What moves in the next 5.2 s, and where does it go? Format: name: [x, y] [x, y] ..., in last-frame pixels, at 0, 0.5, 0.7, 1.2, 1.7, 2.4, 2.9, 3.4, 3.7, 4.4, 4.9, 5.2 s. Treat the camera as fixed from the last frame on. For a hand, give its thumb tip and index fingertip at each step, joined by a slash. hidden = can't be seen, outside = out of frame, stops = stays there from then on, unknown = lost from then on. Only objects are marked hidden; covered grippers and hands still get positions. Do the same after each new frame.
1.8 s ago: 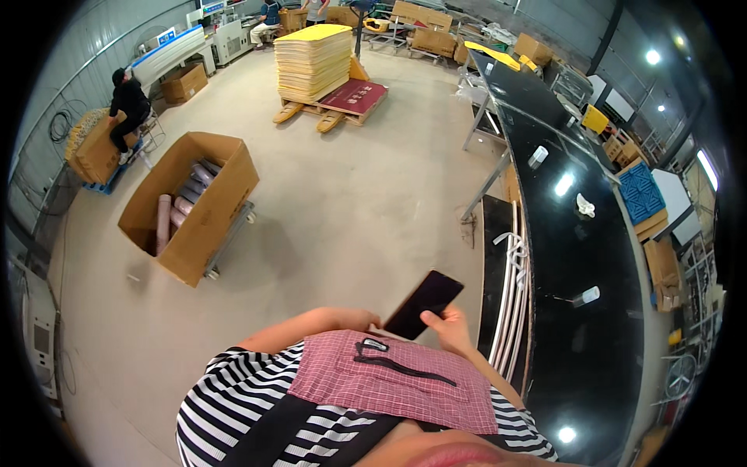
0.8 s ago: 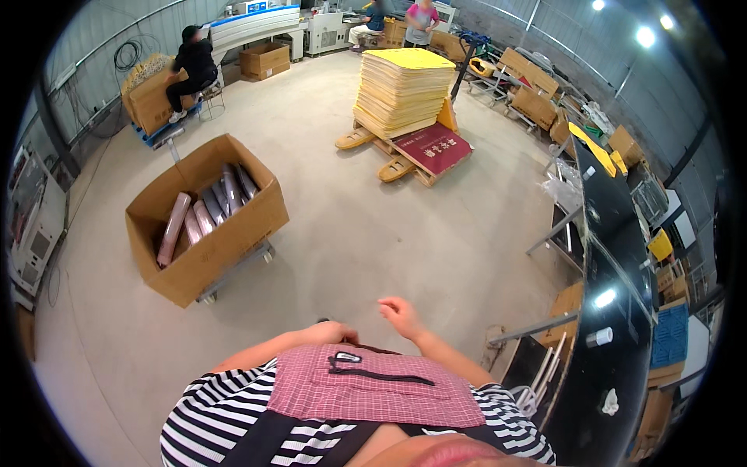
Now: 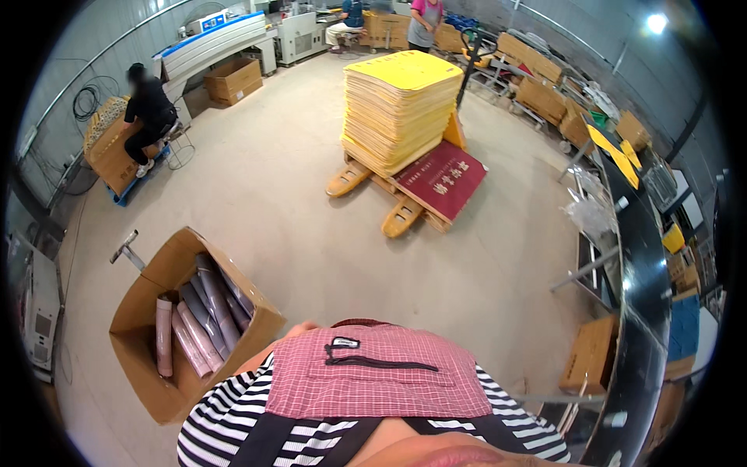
left hand: [319, 327]/[320, 328] [260, 296]/[259, 304] [261, 235]/[258, 241] [289, 148]/[287, 150] [283, 140]/[281, 143] [280, 110]/[280, 112] [301, 82]/[300, 85] [324, 77]/[326, 80] [361, 65]/[364, 67] [417, 62]/[420, 64] stops
right hand: [450, 373]/[454, 372] [380, 191]/[380, 185] [390, 225]/[392, 226] [415, 171]/[423, 170] [356, 75]/[369, 72] [374, 69]/[388, 66] [399, 64]/[411, 60] [378, 72]/[393, 68] [350, 82]/[366, 77] [373, 73]/[387, 72] stops

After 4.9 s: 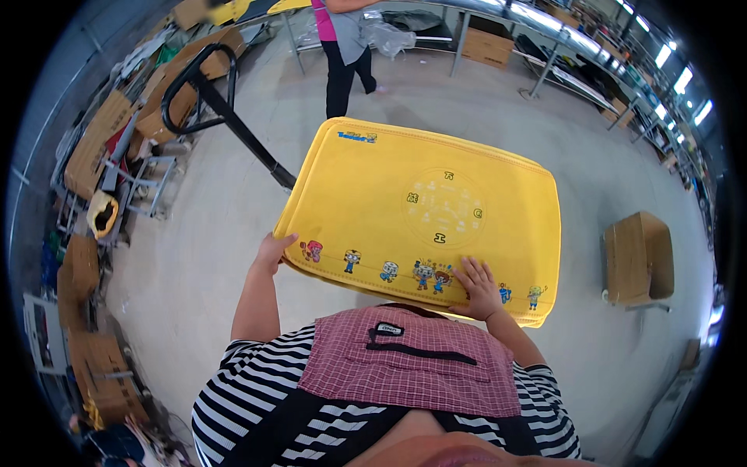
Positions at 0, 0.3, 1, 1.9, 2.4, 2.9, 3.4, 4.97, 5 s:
bundle of yellow mats with dark backing: [425, 212] [425, 210] [434, 215] [437, 219] [436, 216] [441, 222] [493, 215] [505, 238] [505, 239]
yellow cartoon mat with dark backing: [425, 210] [425, 208] [436, 213] [439, 217] [438, 215] [442, 220] [521, 236] hidden hidden
left hand: [296, 234]/[293, 234] [289, 234]/[295, 235] [293, 240]/[297, 232] [292, 239]/[297, 229] [293, 237]/[293, 230] [301, 220]/[307, 207] [515, 255]/[520, 232] [456, 228]/[458, 243] [453, 230]/[454, 245]
right hand: [452, 308]/[456, 269] [443, 305]/[455, 268] [437, 304]/[454, 264] stops

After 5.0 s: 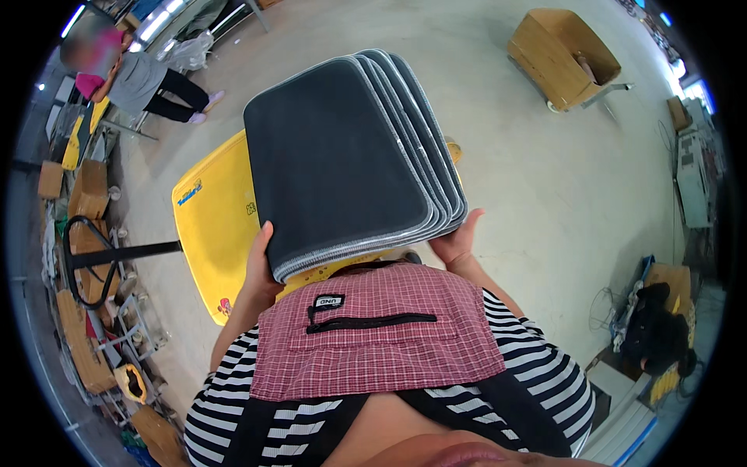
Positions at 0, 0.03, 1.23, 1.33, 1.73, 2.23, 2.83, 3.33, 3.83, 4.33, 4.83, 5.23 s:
bundle of yellow mats with dark backing: [350, 163] [352, 163] [381, 112] [421, 98] [593, 122] [666, 189] [662, 121] [605, 27] outside outside outside outside
left hand: [266, 219]/[293, 218] [268, 221]/[295, 221] [301, 199]/[283, 176] [325, 199]/[302, 164] [540, 191]/[514, 131] [640, 184]/[643, 149] [621, 70]/[630, 62] [573, 2]/outside outside outside outside outside
right hand: [483, 207]/[433, 190] [489, 206]/[438, 190] [461, 211]/[468, 179] [493, 227]/[500, 194] [591, 233]/[593, 215] [636, 238]/[630, 236] [637, 151]/[631, 150] [596, 53]/[591, 53] outside outside outside outside

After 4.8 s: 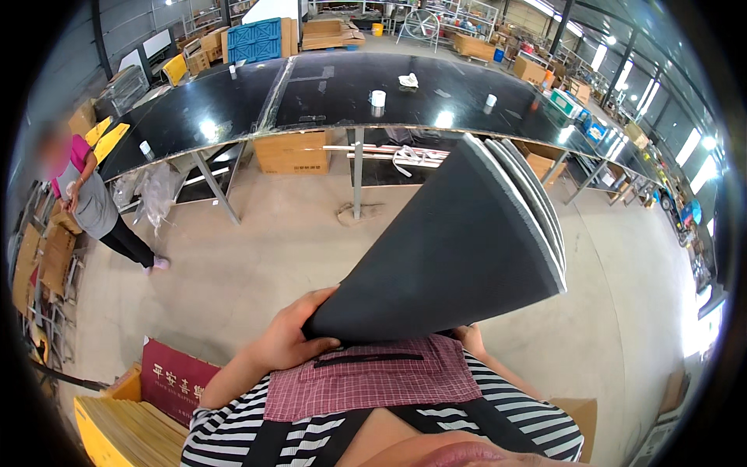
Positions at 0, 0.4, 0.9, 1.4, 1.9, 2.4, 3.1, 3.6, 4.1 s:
bundle of yellow mats with dark backing: [444, 257] [446, 178] [499, 189] [513, 101] [437, 61] [449, 81] [473, 56] [453, 103] [450, 107]
left hand: [337, 347]/[337, 289] [354, 219]/[360, 183] [424, 153]/[444, 138] [454, 122]/[458, 103] [454, 94]/[453, 91] [454, 93]/[450, 97] [450, 43]/[448, 34] [448, 84]/[453, 77] [432, 108]/[434, 99]
right hand: [444, 333]/[444, 318] [450, 244]/[452, 243] [486, 248]/[491, 252] [522, 129]/[523, 128] [479, 59]/[471, 46] [474, 83]/[469, 75] [472, 75]/[482, 68] [459, 127]/[453, 134] [469, 132]/[464, 137]

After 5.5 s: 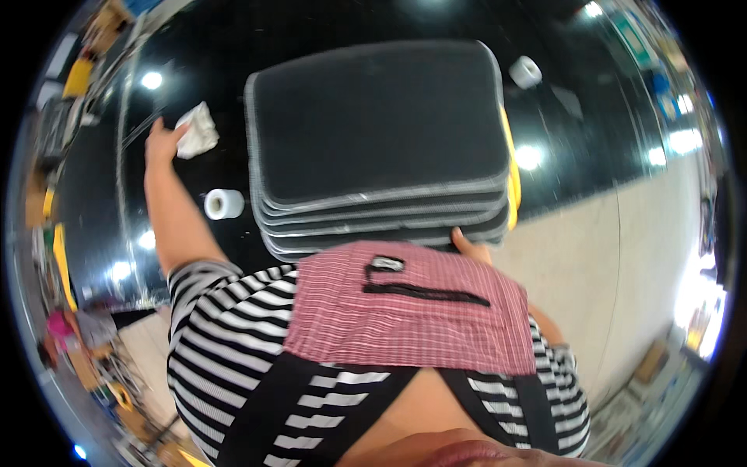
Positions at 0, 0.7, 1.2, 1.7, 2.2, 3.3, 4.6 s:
bundle of yellow mats with dark backing: [379, 140] [457, 198] [444, 189] [399, 158] [366, 104] [377, 121] [413, 152]
yellow cartoon mat with dark backing: hidden hidden hidden hidden [364, 97] [373, 100] [381, 113]
crumpled white cloth: [196, 131] [192, 147] stops
left hand: [184, 127]/[159, 119] [267, 219]/[256, 203] [268, 222]/[260, 209] [263, 234]/[258, 226] [252, 220]/[252, 206] [299, 187]/[294, 184] [321, 230]/[290, 220]
right hand: [453, 230]/[458, 243] [446, 223]/[469, 216] [438, 215]/[450, 209] [464, 203]/[460, 190] outside [488, 147]/[491, 150] [497, 162]/[509, 138]

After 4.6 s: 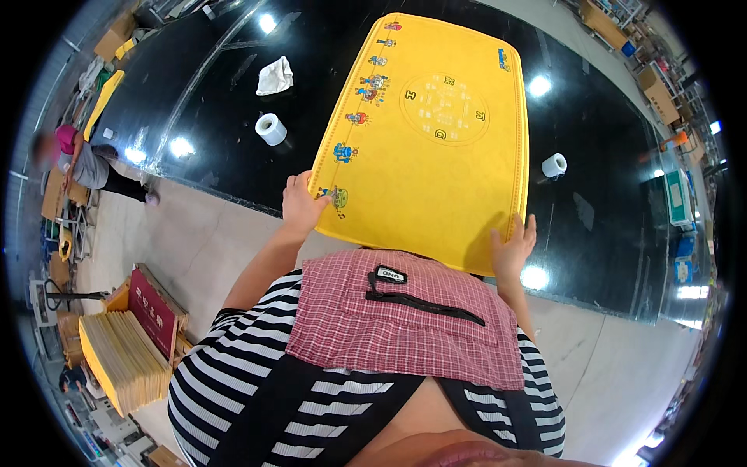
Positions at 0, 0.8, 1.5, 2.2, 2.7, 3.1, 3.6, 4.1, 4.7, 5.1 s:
bundle of yellow mats with dark backing: [426, 140] [462, 147] stops
yellow cartoon mat with dark backing: [426, 135] [434, 122] [486, 57] [441, 142] [451, 20] [449, 82] [438, 130] [444, 110] [434, 141] [434, 150]
left hand: [327, 197]/[310, 174] [414, 231]/[411, 225] [360, 82]/[377, 69] [357, 230]/[368, 225] outside [355, 170]/[365, 164] [363, 217]/[369, 214] [405, 145]/[412, 132] [404, 213]/[412, 197] [398, 222]/[407, 215]
right hand: [499, 230]/[519, 213] [325, 129]/[323, 130] [573, 120]/[570, 98] [506, 244]/[508, 228] [576, 22]/[567, 18] [529, 183]/[527, 172] [515, 226]/[523, 211] [485, 190]/[491, 168] [457, 225]/[454, 207] [454, 235]/[449, 224]

